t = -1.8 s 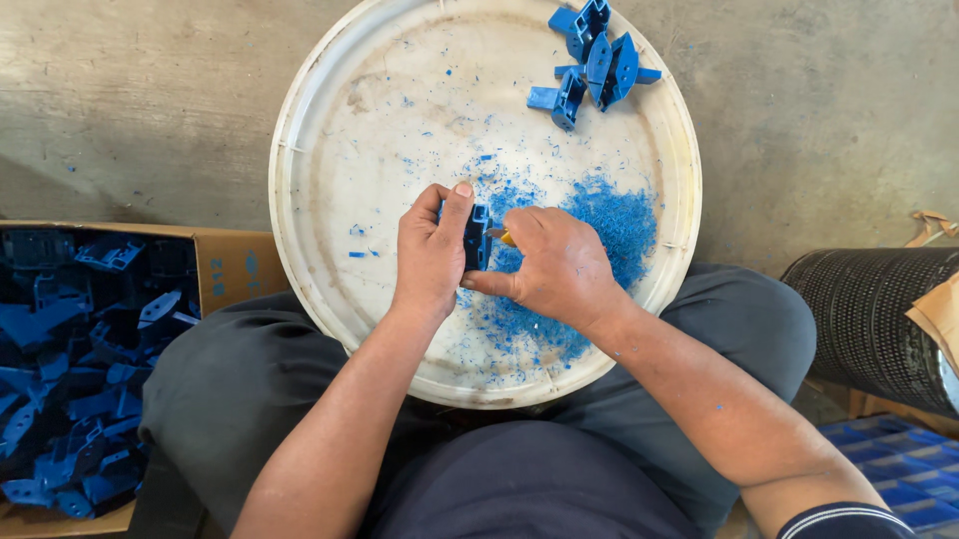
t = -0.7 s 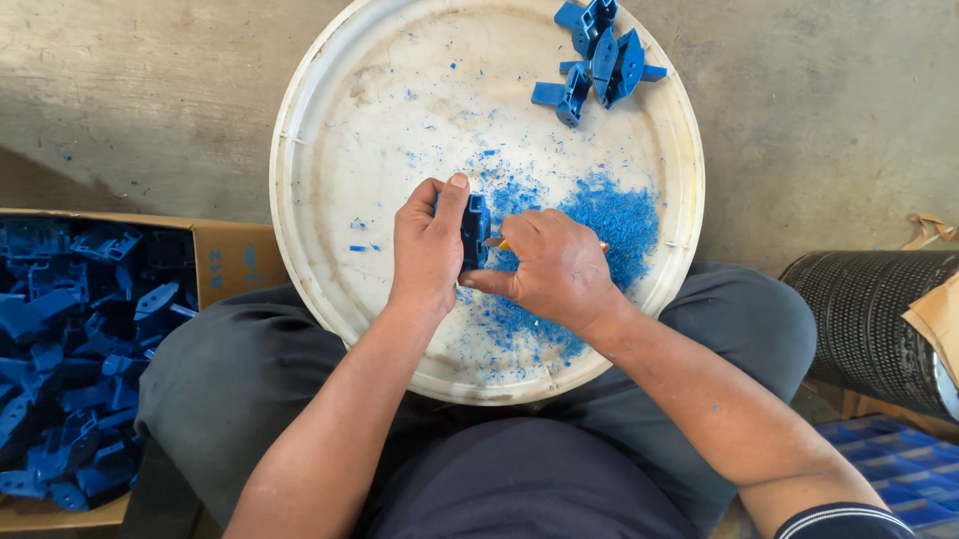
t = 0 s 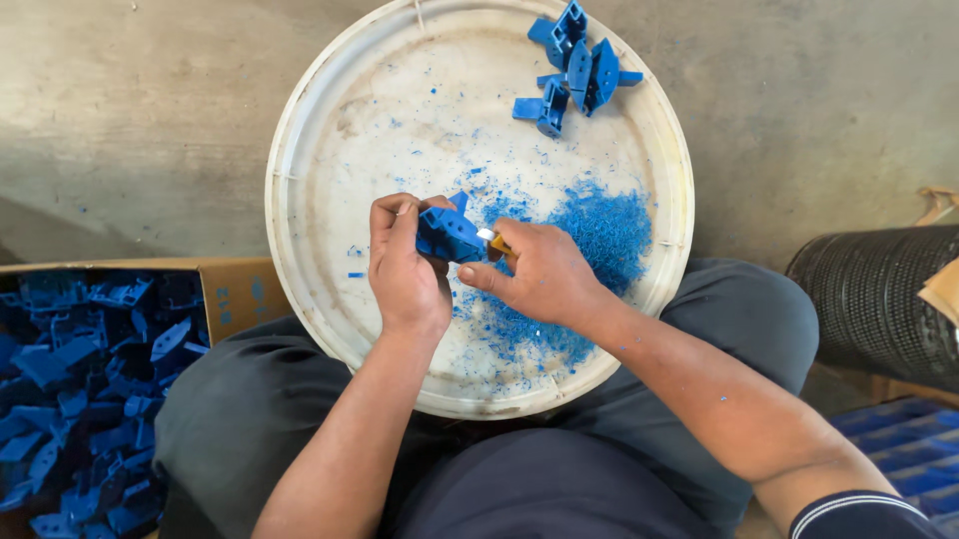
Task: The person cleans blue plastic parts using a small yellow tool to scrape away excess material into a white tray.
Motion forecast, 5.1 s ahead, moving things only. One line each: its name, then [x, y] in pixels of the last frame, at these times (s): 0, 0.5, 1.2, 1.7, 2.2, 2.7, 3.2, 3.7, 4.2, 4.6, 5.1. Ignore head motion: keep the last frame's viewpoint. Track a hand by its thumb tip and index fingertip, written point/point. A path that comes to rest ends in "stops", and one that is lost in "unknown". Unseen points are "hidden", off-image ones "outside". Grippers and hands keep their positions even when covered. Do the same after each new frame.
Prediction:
blue plastic part: [448, 234] [453, 233] [458, 236] [475, 262] [456, 249] [458, 245] [460, 245] [462, 247] stops
small yellow scraping tool: [499, 243] [503, 242] [494, 239] [489, 233] [482, 281] [494, 247] [495, 245] [497, 248] [499, 250] [503, 243] [498, 256]
left hand: [407, 208]/[413, 206] [413, 211]/[418, 207] [415, 206]/[428, 211] [458, 213]/[463, 233] [431, 202]/[439, 227] [425, 196]/[433, 220] [430, 197]/[437, 227] [431, 196]/[440, 226] [441, 200]/[443, 232] [434, 201]/[443, 230] [448, 197]/[450, 227]
right hand: [462, 277]/[504, 261] [465, 264]/[508, 259] [494, 231]/[502, 248] [495, 230]/[505, 233] [485, 273]/[496, 275] [461, 285]/[488, 247] [463, 284]/[494, 248] [464, 285]/[498, 253] [467, 285]/[494, 249] [463, 287]/[491, 243] [467, 296]/[498, 252]

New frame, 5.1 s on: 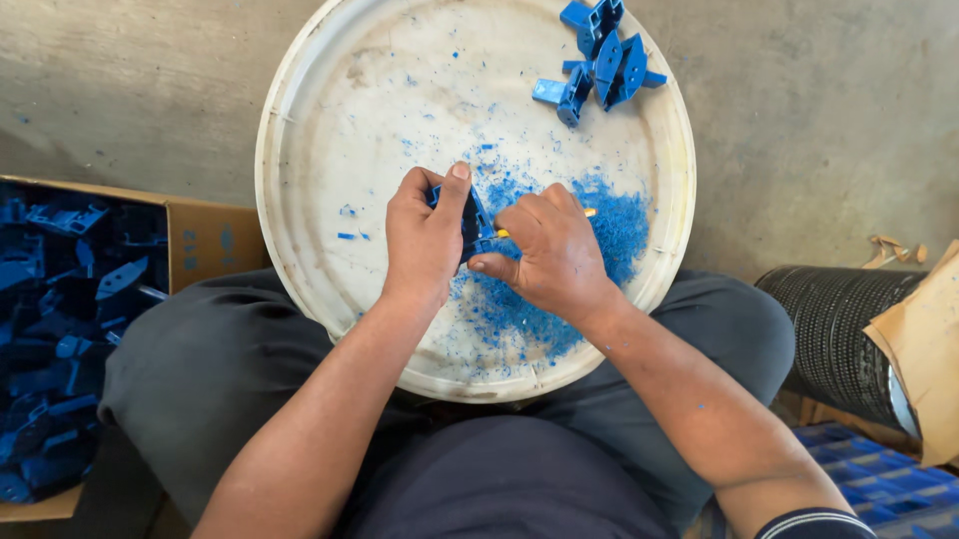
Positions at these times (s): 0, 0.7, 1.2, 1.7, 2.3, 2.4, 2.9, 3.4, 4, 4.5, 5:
blue plastic part: [472, 222] [472, 221] [472, 220] [470, 224] [475, 232] [477, 237] [463, 234] [479, 239] [517, 261] [501, 284] [497, 290]
small yellow scraping tool: [505, 234] [509, 225] [505, 231] [509, 236] [507, 258] [510, 256] [514, 245] [529, 214] [577, 257] [553, 273] [527, 292]
left hand: [460, 164]/[456, 197] [453, 160]/[453, 193] [458, 159]/[457, 193] [460, 162]/[455, 198] [472, 168]/[465, 200] [468, 169]/[463, 203] [476, 173]/[467, 205] [475, 178]/[470, 208] [506, 236]/[497, 222] [491, 238]/[489, 266] [497, 243]/[496, 264]
right hand: [468, 270]/[504, 230] [467, 264]/[508, 232] [468, 261]/[504, 236] [468, 280]/[505, 238] [469, 286]/[517, 261] [470, 285]/[514, 258] [486, 252]/[478, 233] [511, 206]/[514, 220] [543, 268]/[544, 249] [538, 280]/[520, 262] [484, 351]/[516, 288]

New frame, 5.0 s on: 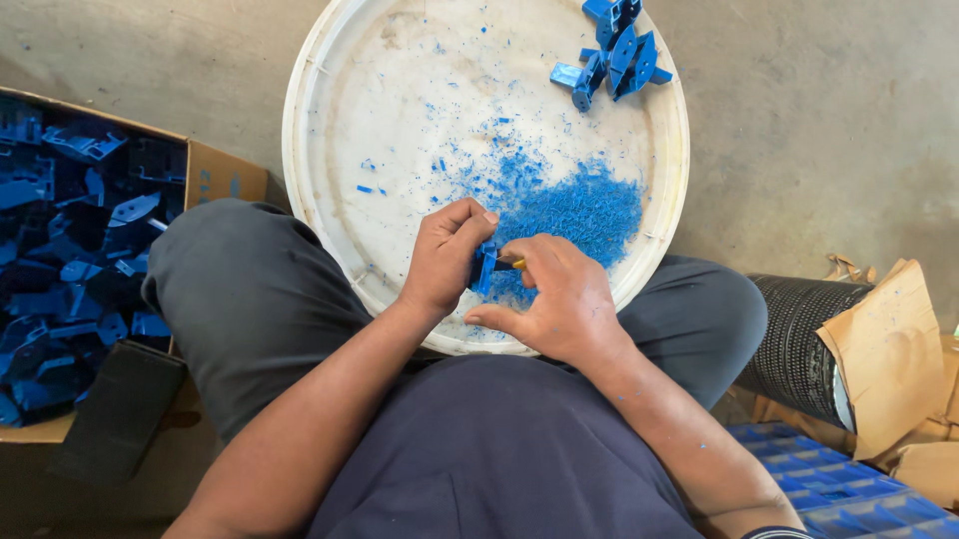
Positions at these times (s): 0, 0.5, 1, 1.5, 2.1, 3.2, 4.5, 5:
small yellow scraping tool: [517, 264] [519, 265] [517, 274] [507, 288] [515, 279] [514, 297] [537, 256] [529, 270]
left hand: [490, 217]/[487, 238] [493, 224]/[492, 242] [496, 227]/[491, 250] [494, 223]/[486, 250] [496, 227]/[490, 254] [493, 224]/[486, 252] [490, 220]/[494, 252] [494, 221]/[497, 257]
right hand: [470, 318]/[506, 260] [469, 312]/[510, 266] [468, 318]/[515, 275] [467, 307]/[517, 295] [464, 313]/[518, 285] [470, 309]/[525, 307] [480, 305]/[536, 264] [476, 304]/[536, 280]

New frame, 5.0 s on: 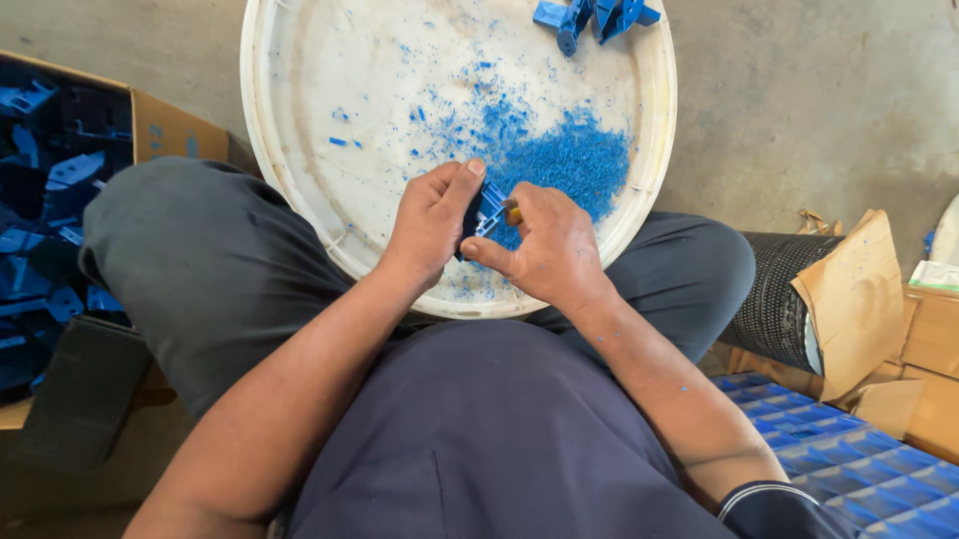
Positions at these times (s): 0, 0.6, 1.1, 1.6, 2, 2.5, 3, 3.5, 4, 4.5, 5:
blue plastic part: [484, 214] [495, 212] [483, 200] [482, 171] [477, 171] [467, 215] [473, 215] [472, 215] [469, 208] [468, 231] [468, 189]
small yellow scraping tool: [514, 216] [510, 223] [510, 233] [512, 201] [508, 216] [511, 214] [503, 215] [500, 218] [497, 209] [495, 235] [492, 197]
left hand: [476, 164]/[480, 204] [486, 165]/[479, 207] [471, 154]/[475, 176] [476, 180]/[471, 182] [483, 175]/[475, 182] [472, 155]/[457, 184] [481, 161]/[466, 189] [479, 160]/[463, 186] [478, 157]/[463, 184] [470, 164]/[456, 192] [465, 138]/[451, 168]
right hand: [459, 253]/[521, 227] [464, 257]/[524, 239] [474, 239]/[508, 244] [469, 213]/[513, 211] [477, 213]/[509, 229] [457, 267]/[501, 211] [451, 271]/[501, 217] [449, 264]/[501, 221] [451, 259]/[501, 217] [450, 266]/[497, 231] [452, 243]/[496, 217]

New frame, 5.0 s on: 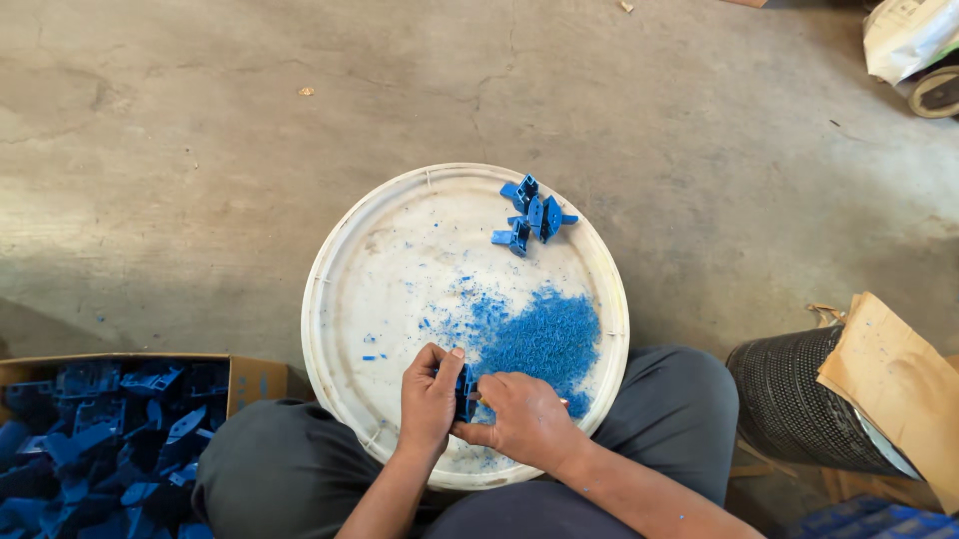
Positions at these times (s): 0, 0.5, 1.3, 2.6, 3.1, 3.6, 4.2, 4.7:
small yellow scraping tool: [482, 397] [486, 419] [488, 423] [503, 389] [502, 370] [504, 403] [496, 403] [494, 397]
left hand: [456, 358]/[451, 381] [459, 363]/[452, 387] [458, 367]/[451, 393] [456, 362]/[466, 382] [483, 379]/[477, 389] [452, 367]/[448, 374] [449, 374]/[447, 378] [446, 367]/[457, 386]
right hand: [458, 440]/[490, 411] [455, 446]/[490, 421] [455, 452]/[501, 430] [475, 418]/[484, 380] [482, 381]/[493, 385] [476, 426]/[499, 403] [468, 420]/[502, 415] [497, 399]/[501, 401]

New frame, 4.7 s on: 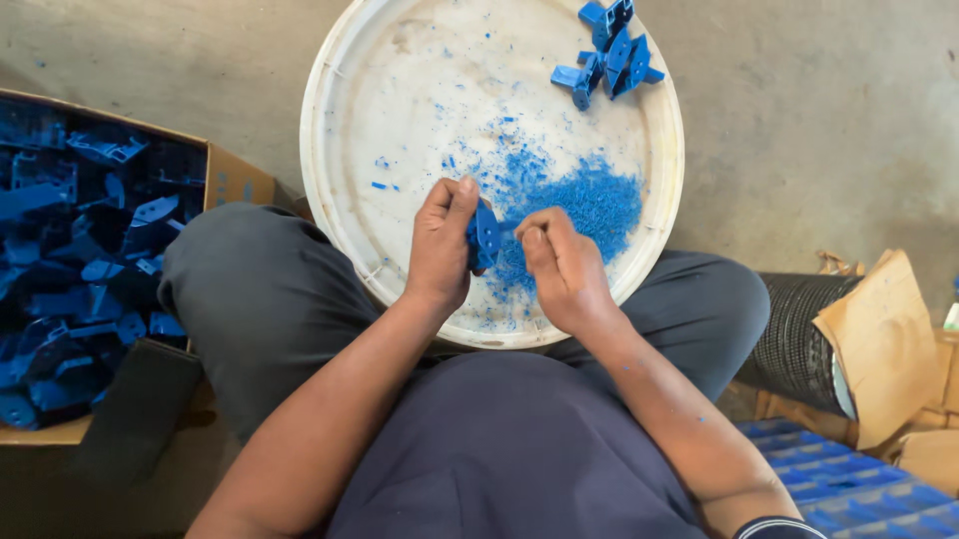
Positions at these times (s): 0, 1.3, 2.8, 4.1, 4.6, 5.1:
blue plastic part: [482, 237] [482, 241] [486, 226] [464, 199] [472, 207] [534, 216]
small yellow scraping tool: [517, 231] [509, 253] [530, 246] [513, 233] [515, 219] [563, 201]
left hand: [464, 183]/[472, 210] [473, 184]/[470, 212] [468, 181]/[478, 205] [440, 171]/[456, 169] [444, 161]/[464, 184] [541, 161]/[525, 167]
right hand: [522, 234]/[524, 238] [473, 278]/[501, 250] [486, 278]/[517, 249] [483, 261]/[504, 238] [481, 252]/[483, 218] [532, 208]/[538, 164]

